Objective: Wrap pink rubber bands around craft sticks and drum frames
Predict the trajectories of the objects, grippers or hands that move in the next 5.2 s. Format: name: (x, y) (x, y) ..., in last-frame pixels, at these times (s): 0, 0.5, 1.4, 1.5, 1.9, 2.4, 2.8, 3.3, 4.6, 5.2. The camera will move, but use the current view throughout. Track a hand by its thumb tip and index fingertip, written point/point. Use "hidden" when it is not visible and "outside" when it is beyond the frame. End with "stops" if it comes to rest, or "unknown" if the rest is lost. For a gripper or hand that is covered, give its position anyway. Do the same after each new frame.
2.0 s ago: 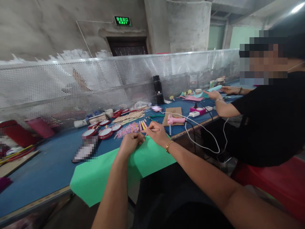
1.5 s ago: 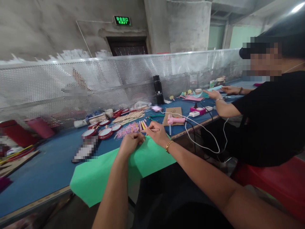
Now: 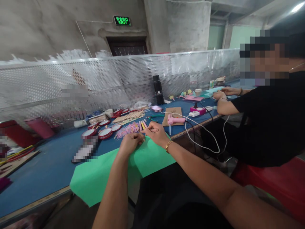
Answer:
short wooden craft stick: hidden (137, 131) (123, 127) (121, 127) (120, 127) (116, 132) (115, 138) (117, 139) (133, 126) (132, 127)
pink-handled hook tool: (151, 130) (154, 124) (145, 120) (144, 119) (140, 118) (147, 129) (143, 141) (143, 142) (149, 122) (148, 124)
left hand: (146, 136)/(144, 142) (143, 134)/(141, 139) (132, 132)/(131, 132) (131, 132)/(130, 133) (131, 128)/(128, 134) (130, 130)/(128, 138) (127, 137)/(128, 139) (131, 136)/(132, 140) (145, 134)/(141, 137) (145, 133)/(140, 138)
right hand: (144, 129)/(149, 132) (149, 121)/(149, 123) (147, 120)/(141, 117) (147, 120)/(141, 118) (138, 123)/(137, 118) (143, 136)/(139, 131) (147, 140)/(143, 141) (144, 143)/(141, 142) (143, 135)/(144, 136) (142, 137)/(142, 138)

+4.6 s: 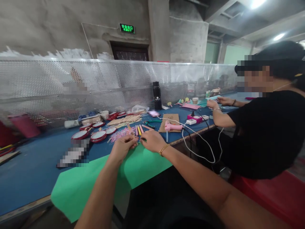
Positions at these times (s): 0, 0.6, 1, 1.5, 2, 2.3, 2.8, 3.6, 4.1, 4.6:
short wooden craft stick: (131, 130) (130, 132) (130, 130) (127, 124) (134, 124) (134, 123) (131, 127) stops
pink hot glue gun: (172, 127) (172, 127) (172, 127) (172, 127) (169, 127) (163, 119) (148, 134) stops
left hand: (142, 140)/(137, 143) (142, 139)/(136, 143) (132, 131)/(132, 132) (131, 123)/(131, 124) (134, 126)/(134, 125) (134, 125)/(134, 125) (133, 125)/(132, 125) stops
right hand: (140, 141)/(141, 142) (138, 143)/(139, 144) (137, 141)/(138, 142) (153, 129)/(150, 128) (170, 132)/(173, 127) (166, 126)/(168, 121) (152, 134)/(146, 137) (152, 135)/(148, 143) stops

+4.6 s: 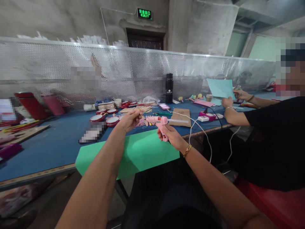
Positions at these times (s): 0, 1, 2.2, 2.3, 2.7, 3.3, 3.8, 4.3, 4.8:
short wooden craft stick: (142, 116) (142, 116) (140, 113) (139, 112) (112, 104) (110, 111) (111, 110) (132, 109) (139, 111)
pink hot glue gun: (160, 123) (160, 123) (176, 123) (175, 123) (177, 123) stops
small red drum frame: (123, 116) (123, 116) (123, 116) (123, 116) (123, 116) (126, 113) (129, 111) (147, 119) (149, 119)
left hand: (142, 111)/(141, 113) (142, 112)/(142, 113) (139, 109)/(138, 109) (138, 107)/(136, 108) (111, 99)/(110, 101) (104, 103)/(104, 105) (106, 103)/(106, 106) (133, 104)/(132, 105) (139, 108)/(138, 109)
right hand: (162, 126)/(158, 133) (162, 126)/(159, 133) (175, 123)/(176, 123) (175, 123)/(175, 121) (150, 117)/(148, 115) unknown

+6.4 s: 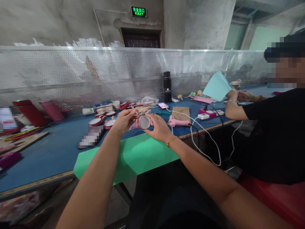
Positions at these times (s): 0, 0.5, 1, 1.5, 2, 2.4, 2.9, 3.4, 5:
short wooden craft stick: (137, 113) (138, 114) (138, 112) hidden hidden hidden hidden (135, 107) (137, 120)
small red drum frame: (144, 122) (145, 122) (146, 120) (147, 120) (147, 120) (147, 120) (147, 121) (141, 118) (138, 128)
left hand: (138, 112)/(137, 112) (138, 112)/(139, 110) (139, 111)/(141, 110) (144, 114)/(145, 112) (148, 117)/(147, 114) (149, 117)/(147, 114) (148, 118)/(146, 114) (142, 115)/(140, 111) (139, 126)/(138, 123)
right hand: (144, 129)/(144, 115) (145, 129)/(144, 115) (146, 127)/(146, 114) (146, 126)/(147, 112) (146, 126)/(147, 113) (146, 126)/(148, 113) (145, 127)/(148, 112) (156, 118)/(158, 108) (139, 114)/(138, 115)

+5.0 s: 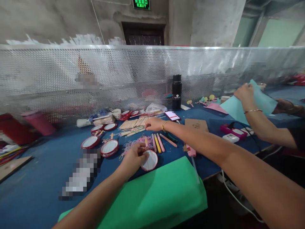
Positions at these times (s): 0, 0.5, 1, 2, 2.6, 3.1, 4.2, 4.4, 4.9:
long wooden craft stick: hidden hidden hidden (138, 109) (140, 113) (136, 104) (133, 124) (137, 124) (137, 132)
green-handled cutting pliers: (171, 135) (171, 135) (171, 135) (171, 135) (171, 135) (171, 135) (171, 125) (163, 139) (162, 148)
left hand: (150, 155)/(148, 147) (148, 157)/(148, 146) (149, 157)/(148, 148) (144, 154)/(141, 150) (136, 136)/(135, 137) (134, 115)/(139, 117) (126, 134)/(128, 136) (131, 134)/(130, 131) (129, 136)/(132, 132)
right hand: (147, 129)/(145, 130) (133, 130)/(130, 132) (133, 116)/(137, 122) (138, 106)/(135, 106) (136, 110)/(135, 111) (147, 100)/(149, 99) (170, 113)/(167, 119) (166, 125)/(162, 131) (163, 144)/(162, 138)

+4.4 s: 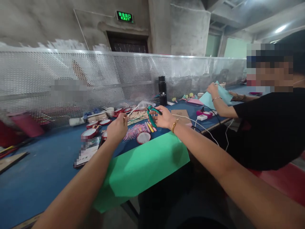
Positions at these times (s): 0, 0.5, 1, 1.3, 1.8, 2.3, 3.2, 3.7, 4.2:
long wooden craft stick: (132, 111) (132, 117) (133, 119) (135, 119) (136, 118) stops
green-handled cutting pliers: (152, 114) (152, 122) (151, 123) (150, 123) (151, 123) (152, 123) (149, 122) stops
left hand: (128, 118)/(126, 118) (126, 119)/(128, 119) (127, 120)/(128, 119) (129, 120)/(129, 119) (131, 120)/(130, 120) (130, 120)/(130, 120) (131, 120)/(131, 120) stops
right hand: (154, 108)/(152, 113) (153, 122)/(152, 120) (151, 123)/(150, 120) (150, 123)/(150, 121) (150, 123)/(150, 120) (151, 123)/(151, 121) (144, 125)/(147, 123) (145, 128)/(150, 129) (146, 127)/(149, 128)

